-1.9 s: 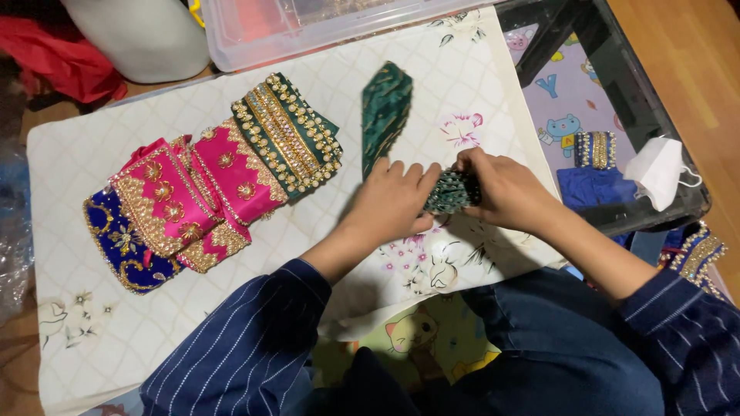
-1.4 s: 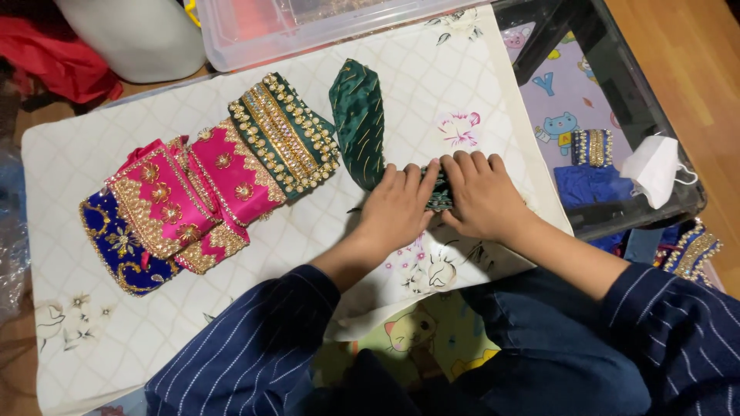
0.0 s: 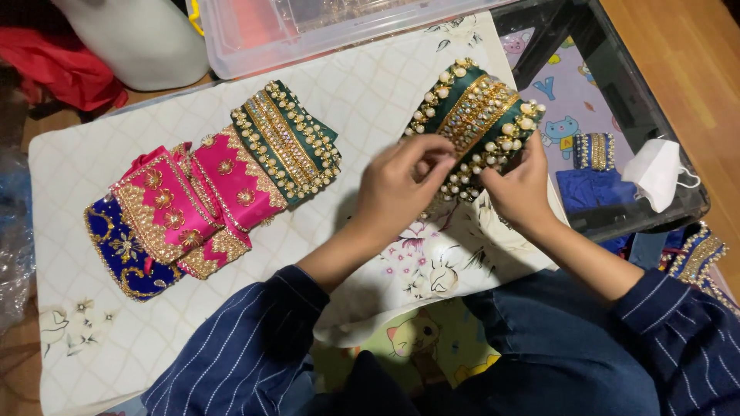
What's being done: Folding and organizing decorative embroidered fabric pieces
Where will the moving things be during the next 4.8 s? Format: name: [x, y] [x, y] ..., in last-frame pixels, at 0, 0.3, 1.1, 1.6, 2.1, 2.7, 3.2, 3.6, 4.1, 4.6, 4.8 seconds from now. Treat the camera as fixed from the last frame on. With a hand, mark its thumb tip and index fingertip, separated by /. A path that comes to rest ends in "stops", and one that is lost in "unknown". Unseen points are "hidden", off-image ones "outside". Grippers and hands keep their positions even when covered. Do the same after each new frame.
green fabric belt with gold and pearl embroidery: [472, 129] [466, 141] [464, 156] [425, 193] [422, 194] [427, 196] [416, 195] [414, 195] [446, 153] [469, 190] [460, 195]
left hand: [451, 163]/[451, 148] [456, 174]/[411, 97] [457, 192]/[424, 160] [394, 224]/[399, 176] [397, 218]/[397, 166] [398, 197]/[395, 163] [401, 215]/[398, 166] [379, 213]/[394, 177] [392, 188]/[431, 168] [428, 217]/[446, 170] [398, 231]/[437, 171]
right hand: [481, 167]/[501, 130] [466, 164]/[489, 129] [496, 158]/[493, 161] [443, 181]/[443, 139] [421, 216]/[426, 151] [392, 226]/[401, 159] [413, 222]/[414, 161] [437, 215]/[428, 173] [464, 176]/[462, 129] [462, 166]/[464, 162] [463, 177]/[475, 166]

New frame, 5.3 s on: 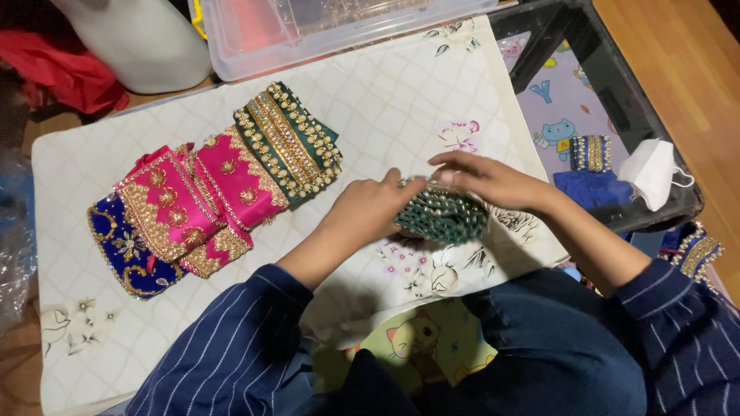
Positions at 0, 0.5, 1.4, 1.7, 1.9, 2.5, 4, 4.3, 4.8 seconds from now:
green fabric belt with gold and pearl embroidery: [442, 213] [415, 198] [398, 169] [400, 192] [416, 192] [402, 197] [396, 142] [363, 109] [343, 112]
left hand: [390, 222]/[420, 179] [394, 220]/[392, 173] [414, 161]/[410, 169] [405, 174]/[389, 180] [403, 171]/[396, 170] [393, 172]/[400, 190] [347, 169]/[335, 180] [310, 146]/[279, 97] [314, 142]/[287, 106]
right hand: [442, 179]/[435, 164] [429, 223]/[424, 168] [406, 210]/[426, 153] [420, 198]/[412, 181] [428, 156]/[448, 134] [396, 158]/[405, 173] [390, 108]/[403, 134] [348, 76]/[368, 92] [325, 80]/[347, 99]

